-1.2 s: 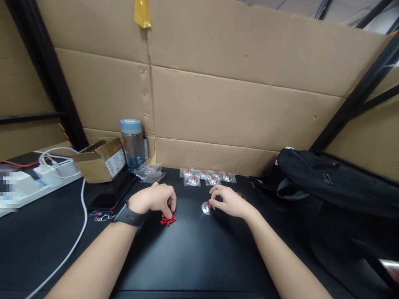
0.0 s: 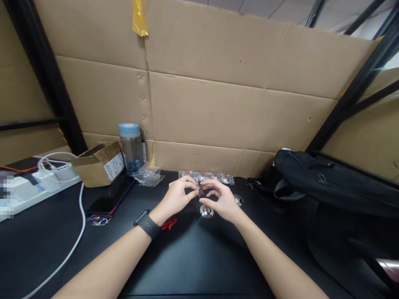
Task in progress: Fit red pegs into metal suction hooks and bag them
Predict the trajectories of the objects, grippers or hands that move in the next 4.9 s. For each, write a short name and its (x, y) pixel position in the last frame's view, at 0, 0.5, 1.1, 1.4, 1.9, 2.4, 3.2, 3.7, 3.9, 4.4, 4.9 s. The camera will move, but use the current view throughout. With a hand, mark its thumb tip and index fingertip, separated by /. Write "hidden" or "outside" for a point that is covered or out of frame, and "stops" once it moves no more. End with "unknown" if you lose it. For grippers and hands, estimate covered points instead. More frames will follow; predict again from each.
round metal suction hook: (201, 192) (200, 192) (202, 192) (203, 192) (198, 200) (195, 202) (190, 204) stops
round metal suction hook: (239, 200) (239, 200) (239, 200) (239, 200) (239, 200) (239, 200) (237, 199) (236, 198) (236, 198) (228, 202) hidden
red peg: (198, 192) (200, 192) (201, 192) (202, 192) (200, 200) (201, 201) (190, 201) stops
left hand: (199, 191)/(200, 194) (198, 192)/(200, 194) (198, 191)/(199, 194) (200, 193)/(200, 195) (200, 203)/(203, 199) (195, 208)/(199, 204) (170, 186)/(174, 183) (167, 192)/(171, 188) (169, 194)/(172, 189) (162, 188)/(168, 181) (189, 200)/(192, 201)
right hand: (201, 201)/(201, 185) (199, 201)/(202, 187) (204, 190)/(201, 191) (203, 195)/(202, 194) (203, 203)/(202, 204) (207, 202)/(206, 203) (224, 207)/(218, 195) (239, 205)/(233, 195) (239, 205)/(231, 197) (230, 210)/(222, 198) (208, 214)/(203, 212)

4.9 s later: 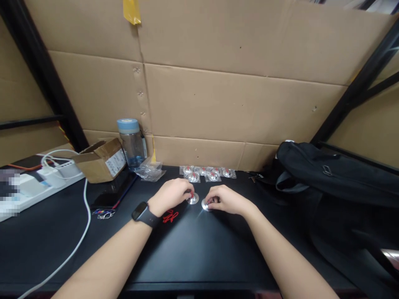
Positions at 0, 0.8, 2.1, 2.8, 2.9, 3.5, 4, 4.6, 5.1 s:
round metal suction hook: (206, 204) (205, 180) (213, 179) (225, 175) (223, 177) (215, 192) (214, 198) (206, 202) (201, 200)
round metal suction hook: (193, 199) (202, 181) (213, 179) (225, 177) (223, 178) (216, 193) (214, 199) (206, 203) (201, 201)
red peg: (192, 195) (198, 180) hidden hidden hidden hidden hidden hidden hidden
small clear plastic bag: hidden hidden (152, 168) (198, 194) (199, 196) (205, 191) (200, 192) (197, 192) (198, 196)
left hand: (191, 194)/(194, 196) (201, 182)/(201, 184) (144, 162)/(146, 160) (189, 181)/(190, 180) (195, 189)/(195, 192) (196, 204)/(212, 202) (200, 210)/(212, 209) (198, 209)/(211, 213) (193, 210)/(209, 214)
right hand: (210, 207)/(205, 206) (206, 184)/(205, 175) (207, 186)/(207, 174) (217, 181)/(217, 171) (216, 183)/(216, 171) (218, 198)/(211, 189) (216, 205)/(214, 199) (212, 205)/(205, 201) (205, 202)/(207, 197)

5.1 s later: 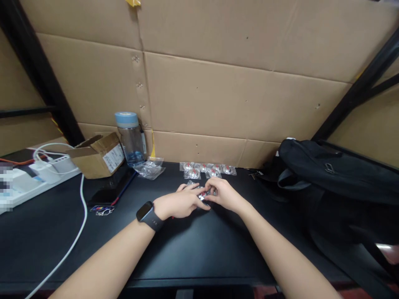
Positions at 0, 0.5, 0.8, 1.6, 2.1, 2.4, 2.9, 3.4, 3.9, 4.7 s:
round metal suction hook: (203, 196) (189, 194) (190, 196) (199, 189) (213, 176) (229, 173) (228, 172) (228, 172) hidden hidden
round metal suction hook: (203, 197) (189, 194) (190, 196) (199, 189) (213, 176) (229, 173) (228, 172) (228, 172) hidden hidden
round metal suction hook: (235, 194) (235, 194) (235, 194) (235, 194) (235, 194) (235, 194) (233, 193) (228, 188) (204, 182) (205, 182)
red peg: hidden hidden hidden hidden hidden (169, 206) (174, 201) (196, 189) (200, 182) (204, 182)
small clear plastic bag: (199, 193) (198, 203) (195, 197) (199, 189) (213, 176) (229, 173) (228, 172) (228, 172) hidden hidden
left hand: (194, 206)/(210, 210) (183, 204)/(194, 200) (192, 203)/(192, 196) (188, 191)/(193, 189) (190, 185)/(192, 179) (173, 195)/(171, 197) (170, 201)/(171, 201) (197, 192)/(196, 188) (202, 183)/(202, 183) (202, 183)/(203, 184)
right hand: (206, 198)/(208, 193) (209, 189)/(206, 188) (200, 197)/(199, 197) (206, 193)/(196, 189) (219, 174)/(213, 173) (235, 173)/(232, 172) (235, 203)/(227, 187) (229, 196)/(223, 186) (204, 193)/(205, 178) (208, 184)/(207, 185)

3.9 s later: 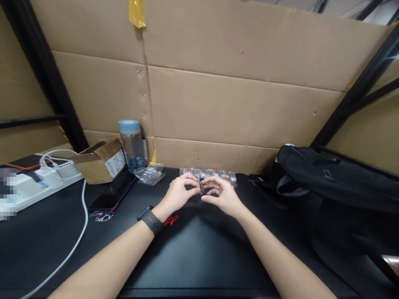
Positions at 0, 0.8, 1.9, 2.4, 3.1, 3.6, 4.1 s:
round metal suction hook: (202, 189) (203, 188) (212, 205) (212, 205) (213, 213) stops
round metal suction hook: hidden hidden hidden hidden (229, 197) (226, 191) (202, 189)
red peg: (199, 189) (203, 188) (214, 202) (213, 202) (214, 209) stops
red peg: hidden hidden hidden hidden (172, 221) (190, 200) (199, 189)
small clear plastic bag: (150, 174) (150, 174) (150, 170) (155, 167) (168, 179) stops
left hand: (201, 189)/(201, 189) (201, 189)/(202, 190) (165, 184)/(161, 184) (168, 175)/(171, 174) (174, 221)/(172, 218) (192, 199)/(191, 202) (201, 188)/(202, 190)
right hand: (203, 200)/(204, 184) (206, 190)/(206, 191) (216, 199)/(216, 203) (217, 198)/(217, 202) (232, 203)/(224, 196) (231, 201)/(222, 187) (205, 198)/(203, 182)

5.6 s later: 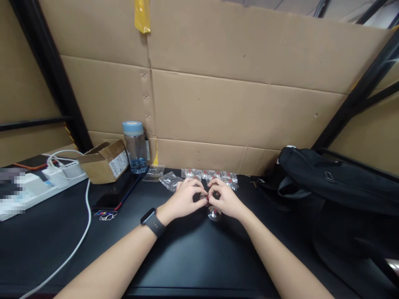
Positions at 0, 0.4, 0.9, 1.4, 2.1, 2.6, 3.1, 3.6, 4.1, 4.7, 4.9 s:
round metal suction hook: (214, 213) (212, 213) (210, 191) (207, 189) (213, 184) (225, 183) (224, 206) (215, 206) (207, 204) (202, 199) (201, 197)
round metal suction hook: (205, 198) (200, 200) (199, 194) (204, 189) (213, 185) (225, 184) (224, 206) (215, 207) (207, 205) (202, 199) (201, 197)
red peg: (215, 210) (214, 202) (213, 192) (209, 188) (205, 184) (220, 181) (222, 202) (215, 203) (210, 199) hidden hidden
red peg: (208, 199) (200, 199) (197, 193) hidden hidden hidden hidden hidden hidden hidden hidden
small clear plastic bag: (170, 180) (170, 180) (170, 180) (170, 180) (178, 186) (196, 197) (205, 200) stops
left hand: (207, 200)/(208, 197) (203, 199)/(204, 202) (198, 191)/(198, 195) (202, 188)/(203, 190) (181, 195)/(182, 181) (194, 222)/(201, 217) (195, 221)/(209, 219) (196, 225)/(213, 220) (195, 226)/(212, 218) (194, 217)/(203, 209) (196, 205)/(201, 197)
right hand: (210, 198)/(210, 200) (212, 212)/(211, 206) (214, 195)/(214, 196) (207, 189)/(209, 189) (209, 189)/(209, 176) (218, 191)/(216, 174) (223, 217)/(220, 209) (212, 217)/(214, 206) (213, 207)/(210, 200) (207, 196)/(206, 194) (212, 202)/(208, 194)

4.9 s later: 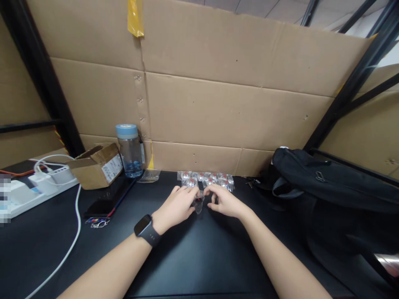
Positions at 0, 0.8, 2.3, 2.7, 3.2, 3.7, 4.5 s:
round metal suction hook: (197, 200) (200, 198) (203, 186) (203, 186) (203, 186) hidden hidden
round metal suction hook: (197, 200) (200, 198) (203, 186) (203, 186) (203, 186) hidden hidden
round metal suction hook: hidden hidden (228, 199) (228, 198) (220, 193) (204, 196) (200, 192)
red peg: hidden hidden (166, 221) (166, 221) (171, 217) (192, 201) (198, 192)
small clear plastic bag: (199, 202) (200, 198) (203, 186) (203, 186) (203, 186) hidden hidden
small clear plastic bag: (150, 176) (150, 176) (155, 178) (173, 189) (166, 186) stops
left hand: (192, 208)/(197, 200) (195, 198)/(196, 202) (159, 191)/(162, 189) (174, 196)/(171, 194) (164, 220)/(167, 218) (192, 206)/(191, 201) (198, 192)/(199, 192)
right hand: (208, 204)/(204, 196) (213, 201)/(202, 200) (231, 209)/(225, 196) (232, 206)/(224, 196) (223, 203)/(215, 192) (208, 207)/(202, 191) (202, 202)/(200, 185)

